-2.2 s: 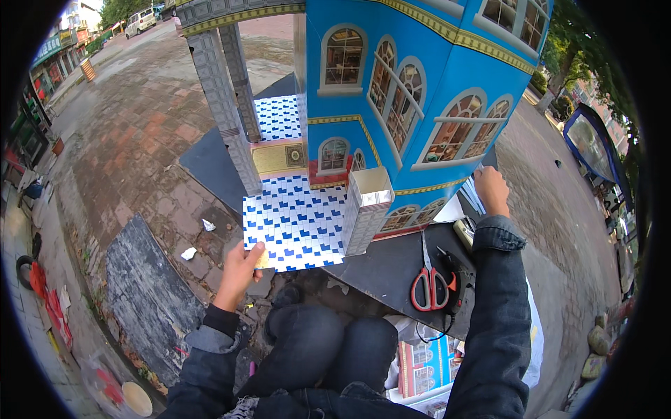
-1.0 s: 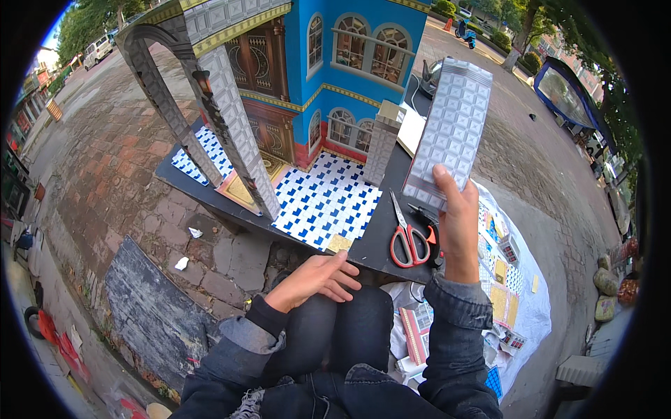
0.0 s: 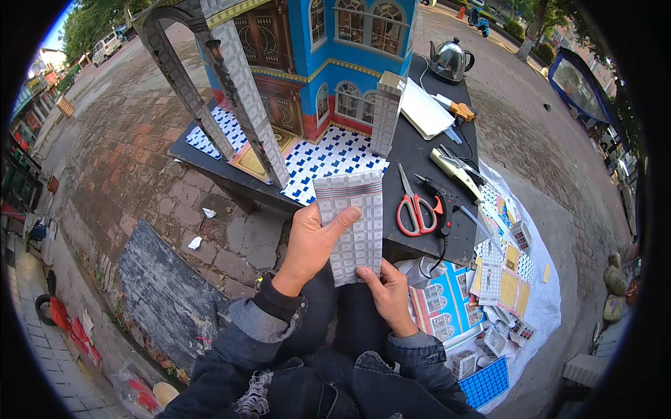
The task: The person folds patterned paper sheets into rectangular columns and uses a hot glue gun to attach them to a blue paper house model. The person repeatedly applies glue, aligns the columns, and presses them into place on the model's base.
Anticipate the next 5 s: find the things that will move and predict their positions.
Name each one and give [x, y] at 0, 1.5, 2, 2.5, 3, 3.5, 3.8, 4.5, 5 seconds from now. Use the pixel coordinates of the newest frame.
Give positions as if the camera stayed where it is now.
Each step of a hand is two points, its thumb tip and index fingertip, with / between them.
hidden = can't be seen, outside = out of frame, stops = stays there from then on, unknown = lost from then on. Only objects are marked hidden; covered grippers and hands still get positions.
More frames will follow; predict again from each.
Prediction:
gray patterned paper column: [352, 226] [350, 261] [352, 259] [365, 215] [364, 173] [378, 174] [376, 178] [349, 198] [388, 189]
left hand: [356, 216]/[358, 203] [349, 281]/[364, 243] [374, 253]/[371, 184] [363, 230]/[366, 198] [359, 187]/[350, 158] [376, 196]/[375, 170] [378, 163]/[383, 136] [285, 169]/[298, 156] [311, 191]/[318, 176]
right hand: [360, 270]/[358, 260] [377, 250]/[380, 229] [387, 244]/[395, 233] [383, 220]/[384, 213] [370, 179]/[370, 165] [397, 187]/[398, 161] [393, 186]/[400, 164] [378, 233]/[408, 195] [435, 178]/[448, 169]

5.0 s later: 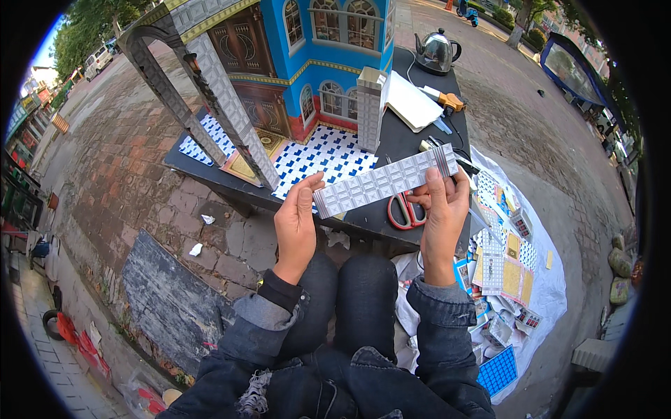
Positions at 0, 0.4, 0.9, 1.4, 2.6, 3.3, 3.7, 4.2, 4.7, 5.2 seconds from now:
gray patterned paper column: [385, 182] [325, 155] [327, 175] [298, 181] [262, 173] [279, 206] [285, 206] [289, 206] stops
black hot glue gun: [438, 189] [438, 189] [438, 189] [438, 189] [439, 190] [394, 226] [368, 241] [380, 233] [388, 230] [372, 245]
left hand: [308, 189]/[314, 173] [344, 208]/[339, 189] [326, 215]/[347, 196] [327, 234]/[338, 200] [306, 199]/[299, 180] [273, 208]/[302, 194] [282, 211]/[306, 198] [282, 212]/[312, 198] [276, 210]/[312, 196] [276, 210]/[310, 194]
right hand: [431, 168]/[445, 159] [379, 179]/[390, 164] [359, 239]/[375, 219] [342, 250]/[360, 218] [437, 205]/[450, 204] [383, 251]/[382, 230] [358, 264]/[363, 249] [370, 258]/[375, 246] [376, 254]/[380, 240] [357, 273]/[369, 253]

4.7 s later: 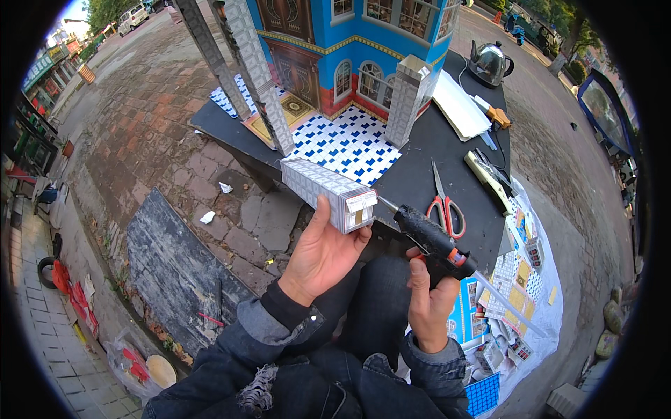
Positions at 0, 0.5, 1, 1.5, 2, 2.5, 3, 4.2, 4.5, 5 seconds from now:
gray patterned paper column: [328, 192] [329, 192] [331, 193] [315, 185] [313, 185] [319, 185] [349, 197] [353, 209] [352, 207] [374, 197]
black hot glue gun: [433, 242] [415, 255] [421, 252] [429, 256] [425, 257] [438, 244] [445, 211] [454, 194] [467, 208] [450, 196]
left hand: [313, 195]/[352, 187] [313, 196]/[352, 185] [311, 199]/[354, 188] [316, 197]/[346, 177] [319, 200]/[345, 173] [315, 199]/[346, 176] [351, 206]/[387, 200] [345, 217]/[377, 211] [347, 228]/[359, 211] [378, 251]/[374, 185]
right hand: [410, 263]/[416, 248] [386, 278]/[402, 259] [392, 272]/[405, 256] [406, 277]/[417, 260] [403, 282]/[416, 264] [414, 266]/[431, 252] [394, 237]/[415, 215] [411, 219]/[421, 201] [407, 231]/[424, 206] [408, 214]/[418, 193]

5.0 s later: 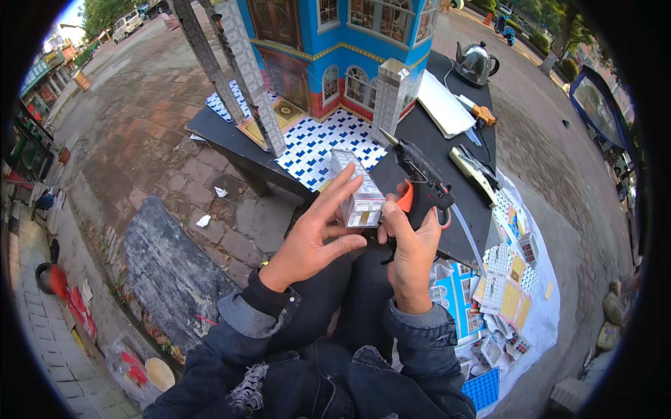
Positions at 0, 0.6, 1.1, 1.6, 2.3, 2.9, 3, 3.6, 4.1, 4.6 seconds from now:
gray patterned paper column: [358, 189] [354, 165] [350, 162] [348, 163] [336, 152] [332, 152] [337, 155] [371, 109] [334, 140] [336, 146]
black hot glue gun: [424, 181] [432, 228] [412, 239] [436, 223] [418, 228] [472, 197] [462, 196] hidden hidden hidden
left hand: [362, 238]/[357, 177] [346, 184]/[337, 145] [338, 187]/[336, 146] [333, 191]/[340, 150] [329, 194]/[345, 150] [333, 211]/[359, 178] [337, 216]/[364, 186] [312, 201]/[321, 176] [310, 180]/[312, 168] [316, 184]/[314, 173]
right hand: [389, 203]/[399, 185] [404, 252]/[413, 232] [386, 262]/[401, 244] [408, 247]/[422, 231] [397, 259]/[414, 232] [468, 200]/[470, 225] [468, 199]/[475, 219] [367, 155]/[359, 137] [350, 169]/[332, 157] [351, 172]/[332, 161]

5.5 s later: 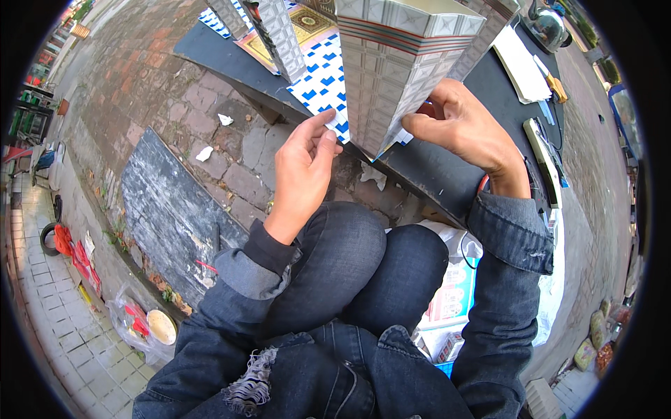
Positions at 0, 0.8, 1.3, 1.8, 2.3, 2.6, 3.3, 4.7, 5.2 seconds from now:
gray patterned paper column: [392, 73] [404, 62] [402, 67] [400, 68] [391, 69] [384, 70] [383, 72] [366, 68] [387, 74]
left hand: [339, 133]/[330, 115] [363, 129]/[350, 107] [382, 128]/[360, 112] [380, 126]/[357, 112] [384, 133]/[356, 115] [389, 136]/[359, 115] [386, 136]/[364, 110] [378, 139]/[365, 107] [381, 137]/[364, 107]
right hand: [410, 125]/[382, 102] [417, 109]/[395, 88] [414, 112]/[391, 90] [416, 113]/[391, 91] [416, 111]/[391, 93] [411, 112]/[386, 88] [402, 116]/[380, 86] [398, 123]/[374, 86] [437, 85]/[412, 43]

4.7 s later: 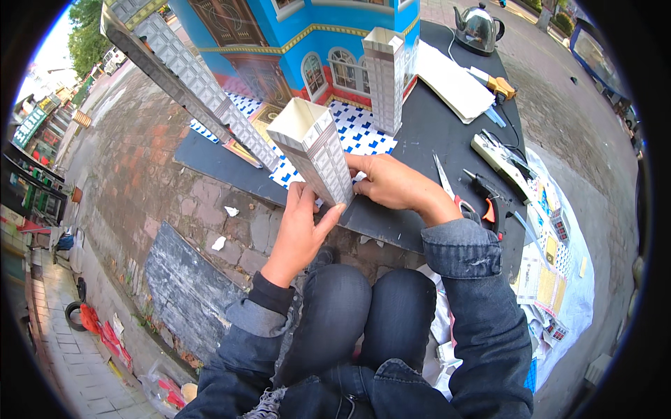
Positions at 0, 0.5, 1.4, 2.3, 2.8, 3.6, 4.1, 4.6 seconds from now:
gray patterned paper column: [318, 155] [332, 156] [334, 175] stops
right hand: [355, 191]/[329, 167] [367, 153]/[340, 126] [271, 116]/[297, 120] [274, 118]/[295, 119] stops

